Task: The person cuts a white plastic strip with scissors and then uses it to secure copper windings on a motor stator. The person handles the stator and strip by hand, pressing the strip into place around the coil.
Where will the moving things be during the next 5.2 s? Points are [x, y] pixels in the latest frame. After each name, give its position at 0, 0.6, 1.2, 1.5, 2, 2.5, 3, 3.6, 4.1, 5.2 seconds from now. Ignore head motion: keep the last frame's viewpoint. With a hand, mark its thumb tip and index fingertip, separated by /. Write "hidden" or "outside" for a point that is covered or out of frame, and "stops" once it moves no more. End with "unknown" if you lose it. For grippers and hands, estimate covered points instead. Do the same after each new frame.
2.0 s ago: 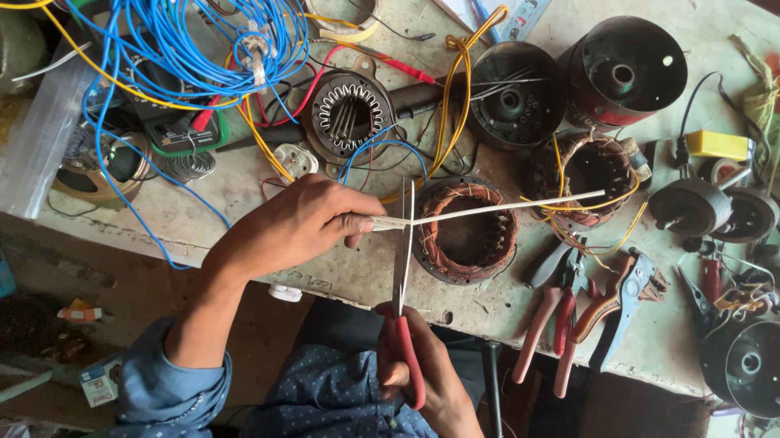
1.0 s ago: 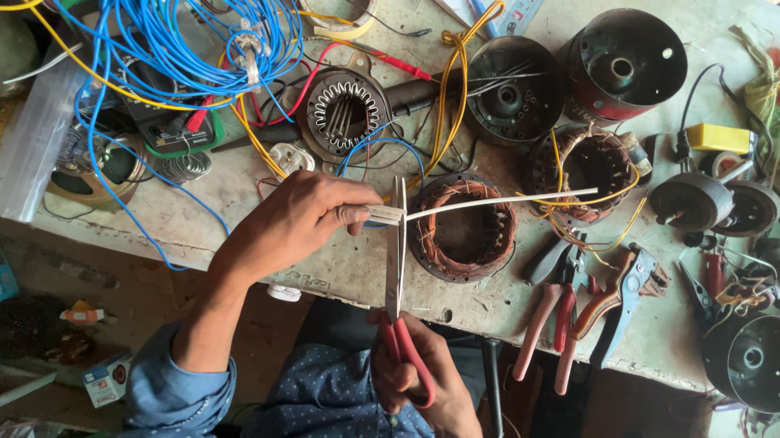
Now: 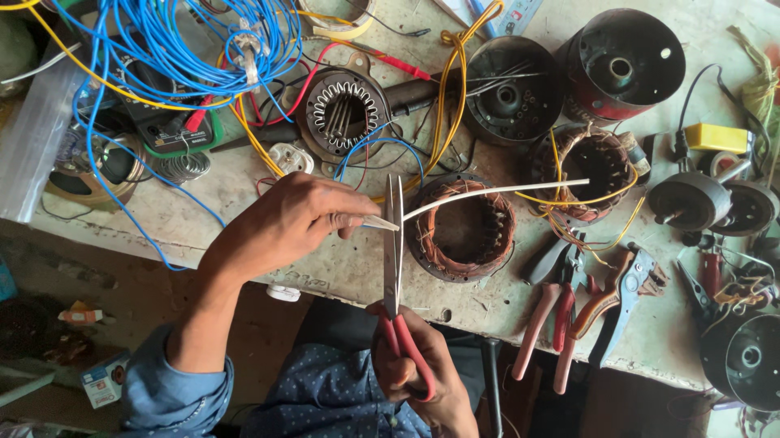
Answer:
red-handled scissors: [392, 298] [400, 301] [604, 386] [658, 308] [635, 302] [644, 325] stops
long white plastic strip: [495, 190] [508, 191] [508, 193] [505, 181] [362, 68] [364, 97] stops
bunch of short white plastic strips: [379, 223] [392, 237] [418, 199] [408, 206] [326, 142] [339, 212] [365, 209] [448, 335] [451, 343] outside
left hand: [342, 218]/[374, 210] [353, 230]/[388, 221] [421, 217]/[410, 204] [411, 218]/[394, 212] [337, 158]/[326, 157] [357, 220]/[358, 216] [383, 224]/[384, 217] [474, 347]/[465, 334] [476, 353]/[466, 342] outside
right hand: [386, 356]/[370, 311] [427, 370]/[382, 313] [532, 391]/[566, 324] [601, 346]/[649, 319] [641, 341]/[671, 326] [643, 388]/[661, 364] [601, 426]/[596, 395] outside outside outside

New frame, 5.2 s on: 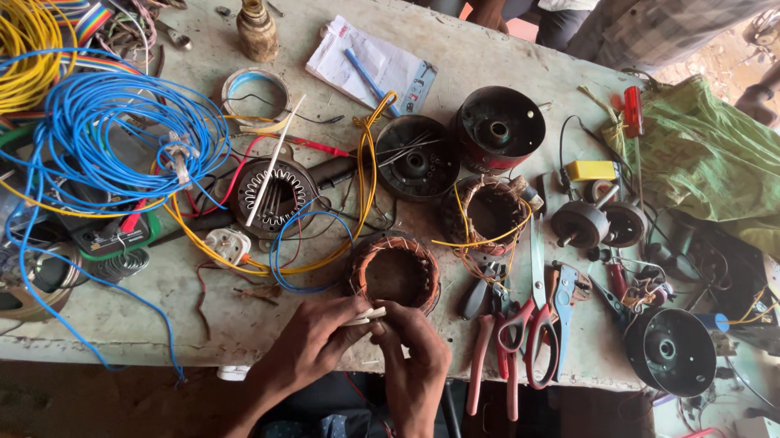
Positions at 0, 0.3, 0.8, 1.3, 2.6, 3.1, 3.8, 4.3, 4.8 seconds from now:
bunch of short white plastic strips: [364, 316] [363, 300] [336, 234] [351, 240] hidden [332, 218] [338, 226] [331, 228] [346, 232]
short white plastic sleeve: hidden [391, 320] [441, 368] [454, 379] [446, 388] [440, 385] [442, 393] stops
short blue wire: [310, 243] [310, 243] [310, 243] [310, 243] [310, 243] [310, 243] [310, 243] [310, 243] [379, 225]
left hand: [372, 329]/[375, 315] [370, 310]/[369, 296] [332, 251]/[328, 235] [341, 255]/[337, 240] [337, 227]/[334, 218] [338, 224]/[323, 195] [352, 237]/[354, 206] [367, 232]/[366, 202] [388, 238]/[389, 231]
right hand: [376, 325]/[381, 306] [420, 324]/[415, 317] [474, 331]/[474, 336] [486, 341]/[485, 347] [477, 349]/[476, 353] [468, 347]/[467, 352] [469, 352]/[467, 357] [471, 355]/[469, 362] [469, 359]/[468, 361]

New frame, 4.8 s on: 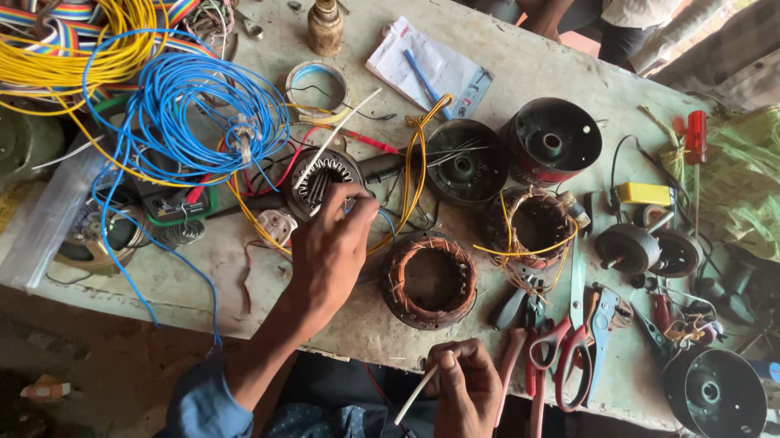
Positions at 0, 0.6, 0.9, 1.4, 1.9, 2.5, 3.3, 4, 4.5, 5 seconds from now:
short white plastic sleeve: [416, 393] [440, 386] [441, 375] [459, 358] [474, 360] [445, 311] [499, 340] [473, 336] [509, 348] [503, 323]
short blue wire: [385, 219] [328, 243] [309, 278] [314, 291] [317, 281] [320, 277] [326, 279] [328, 288] [330, 288] [334, 287]
left hand: [372, 215]/[373, 207] [411, 323]/[428, 308] [426, 336]/[430, 319] [423, 365]/[424, 348] [412, 341]/[415, 331] [423, 327]/[432, 311] [423, 318]/[427, 306] [434, 331]/[436, 320] [433, 332]/[437, 321] [439, 323]/[442, 312]
right hand: [447, 357]/[446, 359] [457, 361]/[446, 347] [457, 351]/[448, 339] [439, 351]/[437, 348] [441, 337]/[464, 322] [434, 331]/[448, 317] [494, 323]/[481, 316] [474, 336]/[452, 324] [465, 334]/[472, 325] [464, 322]/[464, 313]

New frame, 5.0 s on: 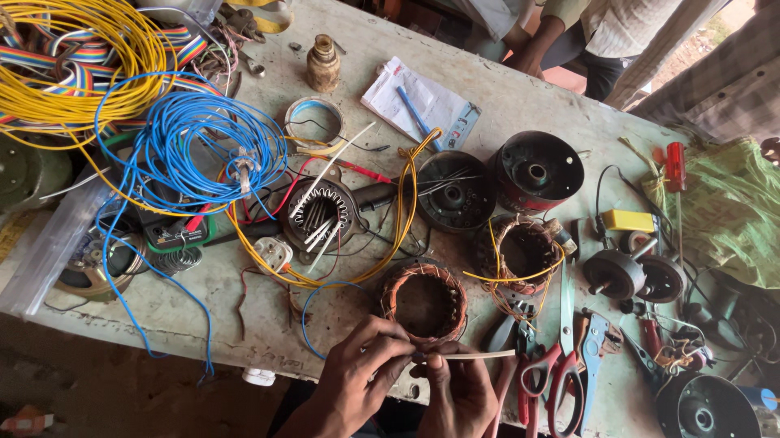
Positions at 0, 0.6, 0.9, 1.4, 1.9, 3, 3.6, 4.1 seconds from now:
short white plastic sleeve: [474, 355] [469, 352] [462, 359] [463, 359] [457, 368] [448, 356] [429, 356] [429, 362]
left hand: [408, 356]/[411, 345] [403, 357]/[408, 346] [405, 359]/[408, 346] [410, 362]/[409, 348] [397, 371]/[404, 342] [403, 365]/[404, 346] [386, 358]/[406, 342] [412, 373]/[426, 354]
right hand: [435, 355]/[437, 345] [426, 350]/[432, 345] [422, 351]/[426, 350] [429, 353]/[431, 358] [423, 361]/[422, 364] [451, 355]/[442, 348] [460, 357]/[443, 351] [452, 363]/[440, 354]

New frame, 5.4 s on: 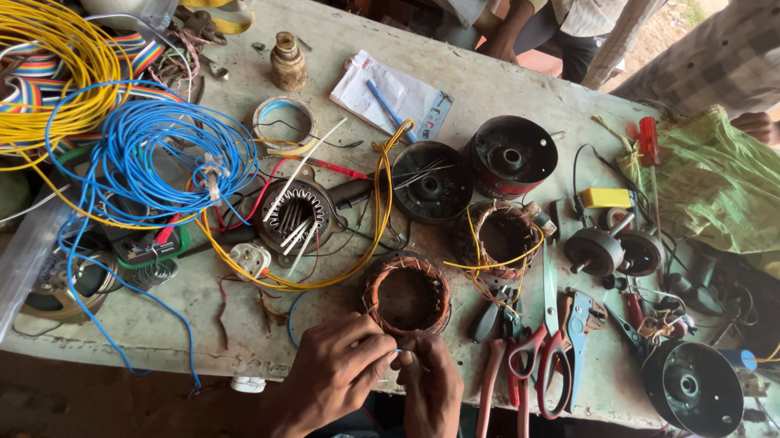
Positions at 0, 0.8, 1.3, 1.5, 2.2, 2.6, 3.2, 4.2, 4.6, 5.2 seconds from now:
short blue wire: [290, 322] [299, 322] [300, 324] [302, 322] [301, 319] [300, 318] [299, 322] [304, 323] [308, 320] [316, 312]
left hand: [395, 354]/[393, 347] [410, 359]/[404, 347] [419, 358]/[418, 344] [422, 353]/[423, 337] [411, 353]/[408, 341] [413, 350]/[408, 341] [412, 352]/[406, 345] [419, 353]/[421, 341] [429, 353]/[427, 345] [430, 344]/[427, 338]
right hand: [407, 355]/[405, 342] [420, 366]/[425, 356] [428, 355]/[422, 347] [433, 345]/[418, 340] [430, 350]/[422, 343] [427, 346]/[428, 336] [448, 351]/[448, 334] [443, 357]/[443, 345] [436, 352]/[437, 344] [440, 348]/[441, 339]

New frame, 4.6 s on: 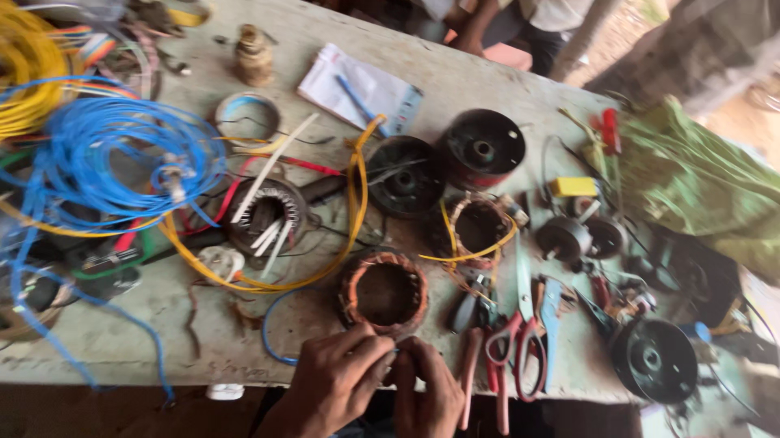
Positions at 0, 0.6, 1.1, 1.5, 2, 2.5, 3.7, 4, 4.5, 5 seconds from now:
short blue wire: [264, 330] [274, 320] [276, 315] [272, 316] [276, 316] [278, 316] [271, 344] [270, 346] [268, 356] [284, 380]
left hand: [393, 355]/[390, 346] [394, 346]/[390, 339] [370, 322]/[369, 318] [386, 339]/[378, 336] [381, 335]/[374, 335] [383, 335]/[377, 331] [364, 333]/[362, 325] [367, 352]/[365, 343] [362, 337]/[355, 319] [368, 329]/[365, 313]
right hand: [402, 352]/[402, 344] [407, 348]/[407, 338] [406, 349]/[412, 325] [399, 345]/[398, 340] [400, 350]/[404, 332] [396, 345]/[397, 338] [378, 353]/[391, 330] [386, 351]/[385, 344] [389, 341]/[408, 315] [385, 339]/[408, 300]

